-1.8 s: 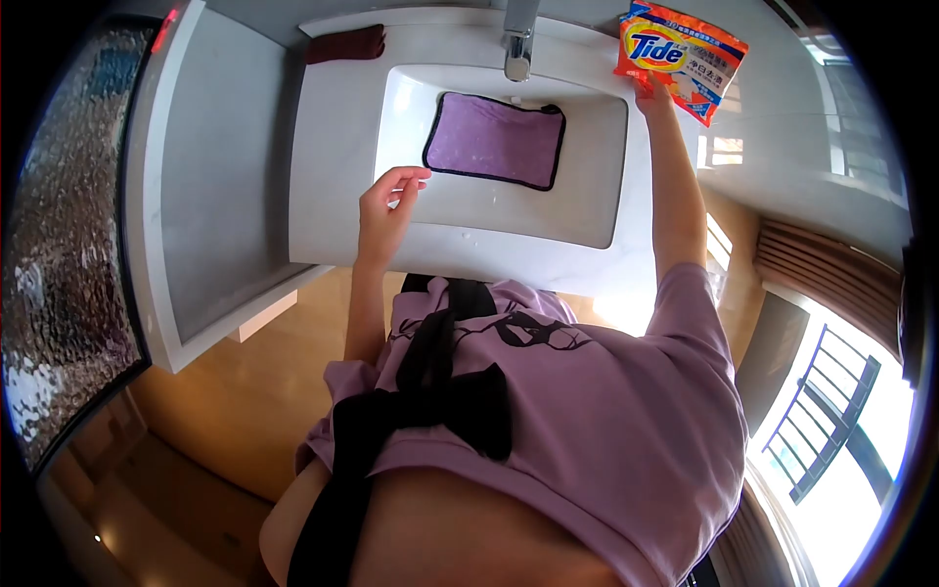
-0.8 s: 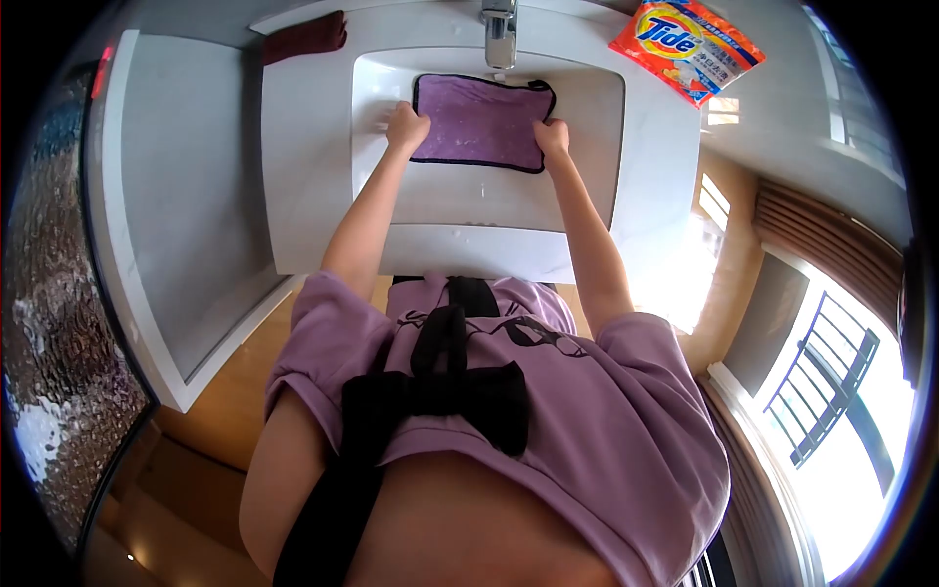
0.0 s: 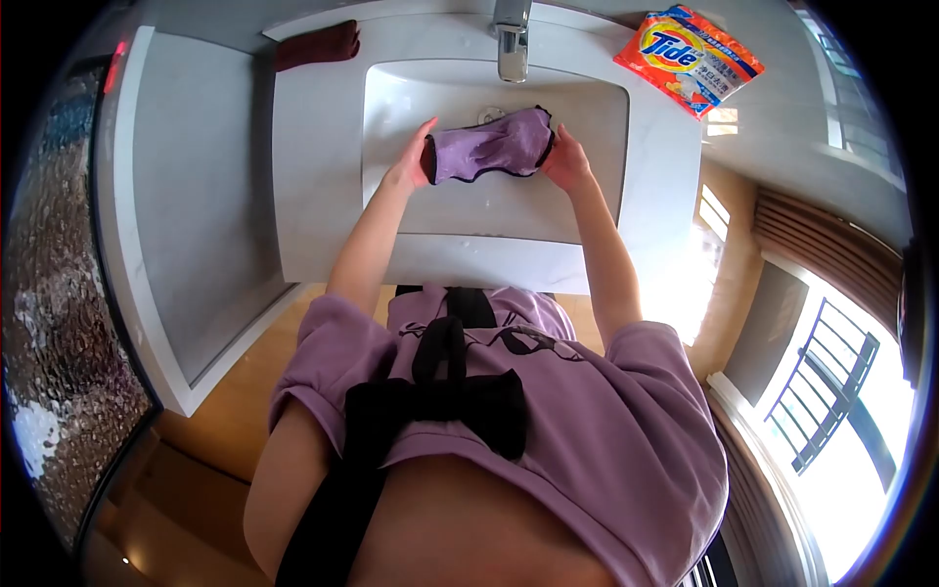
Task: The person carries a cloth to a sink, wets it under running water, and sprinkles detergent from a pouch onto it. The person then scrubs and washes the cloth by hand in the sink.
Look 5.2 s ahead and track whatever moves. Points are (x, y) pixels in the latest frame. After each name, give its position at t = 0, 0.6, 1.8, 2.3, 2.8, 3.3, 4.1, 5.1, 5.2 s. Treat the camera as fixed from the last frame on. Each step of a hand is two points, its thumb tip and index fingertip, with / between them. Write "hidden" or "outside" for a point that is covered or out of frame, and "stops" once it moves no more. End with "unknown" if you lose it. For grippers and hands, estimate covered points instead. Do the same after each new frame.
purple cloth with black trim: (490, 147) (468, 157) (492, 158) (495, 167) (496, 160) (513, 131) (490, 178) (489, 167) (496, 192)
left hand: (439, 120)/(461, 136) (462, 149)/(481, 160) (480, 133)/(490, 153) (487, 153)/(495, 174) (492, 131)/(498, 148) (449, 135)/(471, 131) (480, 149)/(490, 154) (494, 168)/(505, 172) (490, 163)/(501, 169)
right hand: (557, 127)/(534, 125) (479, 148)/(476, 165) (498, 145)/(487, 166) (502, 158)/(488, 175) (503, 145)/(491, 170) (567, 104)/(569, 126) (483, 132)/(486, 148) (484, 158)/(487, 178) (494, 142)/(498, 159)

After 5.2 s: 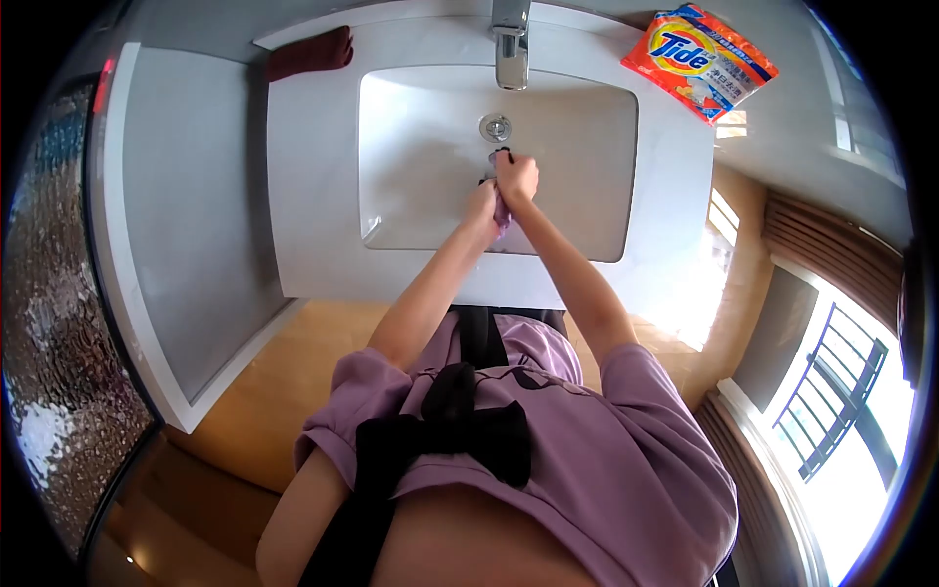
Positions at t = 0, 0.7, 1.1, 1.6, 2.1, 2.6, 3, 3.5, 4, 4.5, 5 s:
purple cloth with black trim: (500, 205) (500, 160) (470, 173) (471, 175) (472, 191) (470, 189) (493, 165) (471, 172) (477, 178) (474, 170) (468, 166)
left hand: (494, 174)/(505, 179) (457, 158)/(467, 165) (457, 144)/(473, 148) (467, 164)/(480, 173) (478, 153)/(481, 169) (483, 151)/(491, 163) (481, 147)/(489, 156) (439, 136)/(448, 144) (464, 172)/(477, 181) (471, 158)/(485, 170) (465, 158)/(483, 165)
right hand: (498, 151)/(502, 168) (550, 128)/(546, 144) (468, 137)/(471, 161) (472, 160)/(474, 179) (479, 167)/(478, 186) (477, 155)/(476, 178) (545, 141)/(531, 141) (511, 165)/(511, 170) (479, 150)/(489, 155) (484, 156)/(495, 160) (473, 154)/(483, 158)

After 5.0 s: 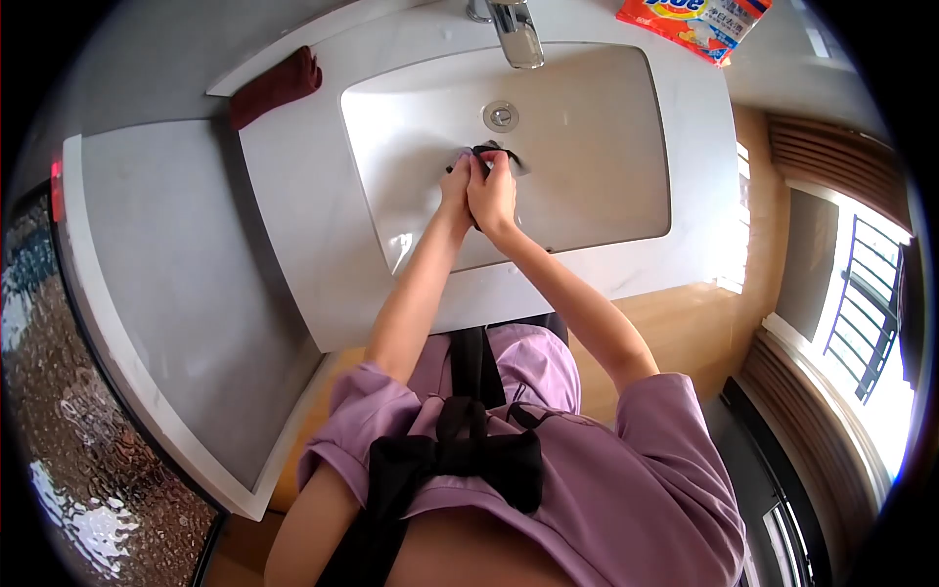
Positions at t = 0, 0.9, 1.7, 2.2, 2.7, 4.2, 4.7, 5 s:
purple cloth with black trim: (478, 167) (493, 161) (494, 148) (493, 182) (492, 183) (489, 191) (489, 200) (500, 210)
left hand: (472, 159)/(493, 161) (498, 176)/(500, 144) (491, 152)/(482, 117) (478, 186)/(468, 149) (453, 172)/(444, 165) (479, 159)/(493, 162) (480, 151)/(491, 162) (505, 158)/(512, 170)
right hand: (481, 153)/(493, 154) (509, 181)/(526, 141) (502, 175)/(523, 124) (521, 209)/(538, 152) (541, 152)/(543, 150) (465, 129)/(475, 142) (481, 152)/(489, 171) (500, 148)/(503, 163)

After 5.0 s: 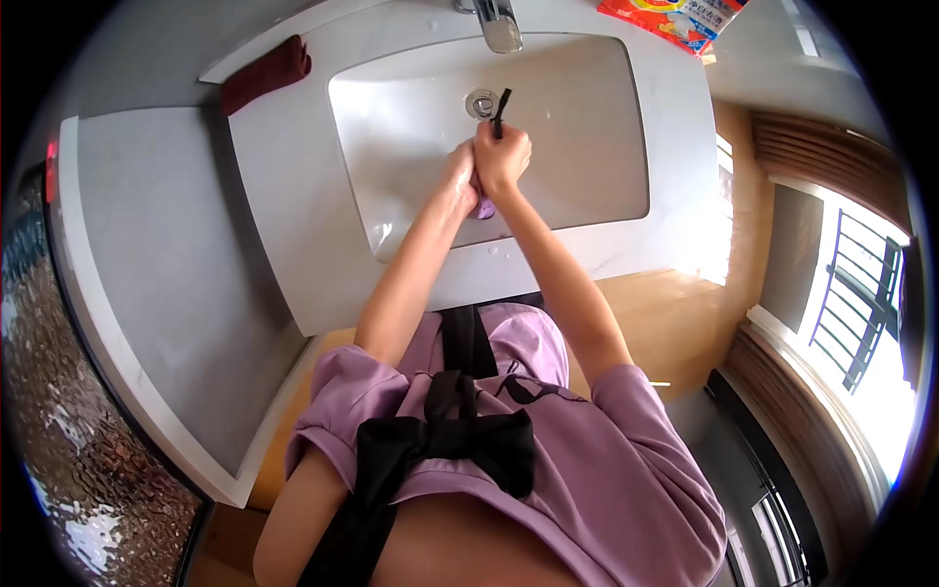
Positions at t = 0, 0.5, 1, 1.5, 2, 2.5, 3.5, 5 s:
purple cloth with black trim: (483, 191) (500, 177) (502, 177) (496, 176) (471, 152) (481, 150) (494, 163) (501, 144)
left hand: (488, 142)/(494, 152) (498, 157)/(502, 165) (469, 174)/(476, 171) (459, 154)/(463, 165) (468, 142)/(475, 159) (481, 131)/(493, 148) (499, 127)/(504, 141) (460, 139)/(466, 148)
right hand: (483, 131)/(486, 146) (528, 109)/(521, 120) (529, 153)/(537, 160) (528, 129)/(530, 150) (476, 140)/(482, 156) (494, 134)/(494, 146) (505, 121)/(504, 136) (541, 103)/(531, 105)

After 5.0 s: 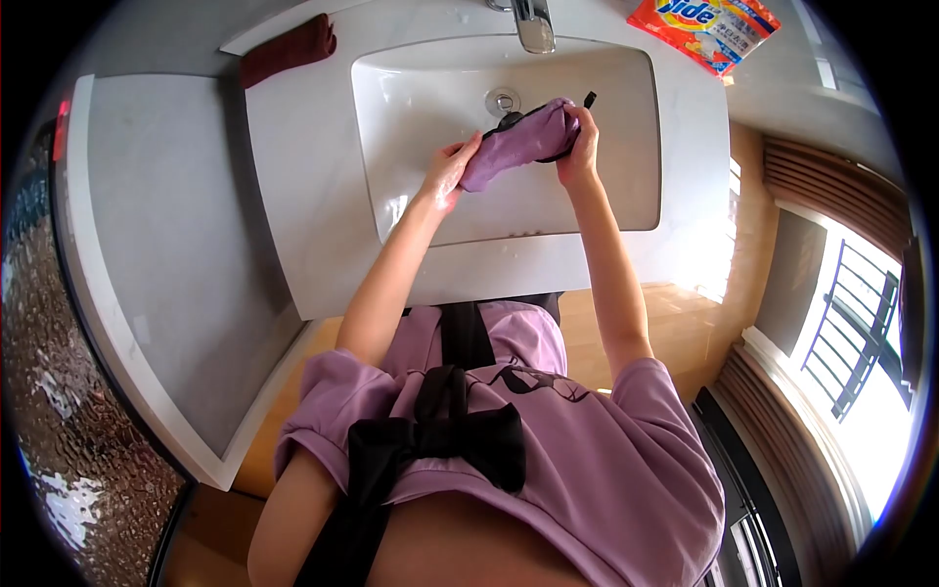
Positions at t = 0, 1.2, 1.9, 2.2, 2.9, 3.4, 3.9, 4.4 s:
purple cloth with black trim: (519, 144) (508, 181) (513, 159) (496, 154) (516, 155) (527, 151) (521, 153) (517, 156)
left hand: (479, 134)/(483, 144) (494, 137)/(502, 149) (497, 130)/(505, 141) (493, 135)/(502, 145) (499, 149)/(507, 132) (477, 129)/(482, 140) (475, 140)/(482, 150) (489, 140)/(495, 147)
right hand: (563, 107)/(553, 108) (503, 127)/(504, 144) (491, 134)/(493, 145) (493, 133)/(494, 145) (513, 146)/(511, 123) (544, 129)/(531, 138) (537, 130)/(525, 139) (531, 121)/(523, 138)

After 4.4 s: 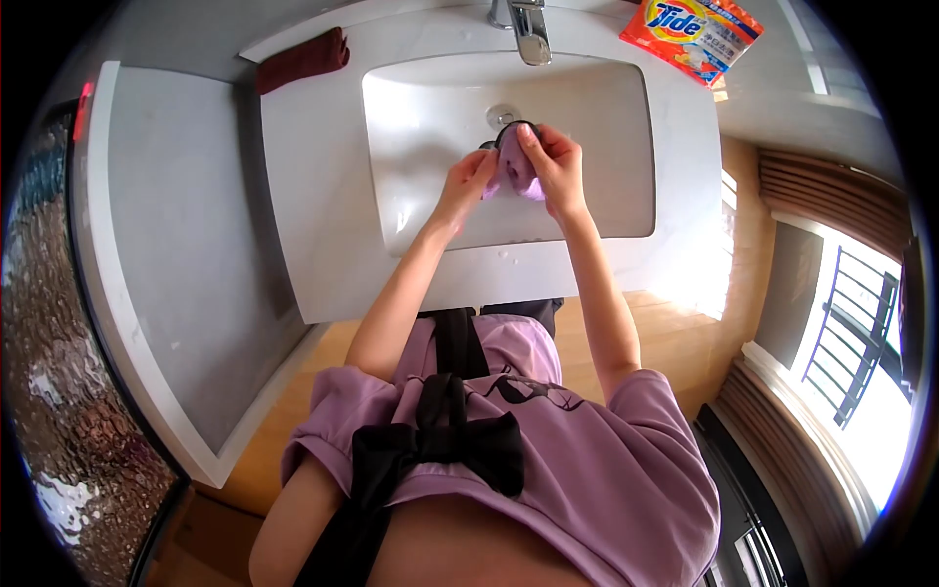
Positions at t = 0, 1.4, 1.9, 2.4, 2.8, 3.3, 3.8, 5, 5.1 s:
purple cloth with black trim: (515, 163) (503, 208) (496, 189) (493, 194) (494, 168) (494, 195) (491, 167) (506, 169) (497, 171)
left hand: (489, 148)/(495, 155) (485, 160)/(495, 168) (471, 158)/(491, 169) (462, 164)/(476, 164) (463, 162)/(478, 166) (479, 164)/(491, 168) (482, 129)/(492, 146) (469, 150)/(481, 157) (473, 152)/(485, 160)
right hand: (527, 129)/(520, 146) (494, 143)/(500, 154) (479, 158)/(491, 169) (460, 169)/(471, 174) (459, 176)/(467, 181) (476, 160)/(485, 167) (515, 125)/(501, 143) (470, 163)/(474, 170) (473, 160)/(475, 166)

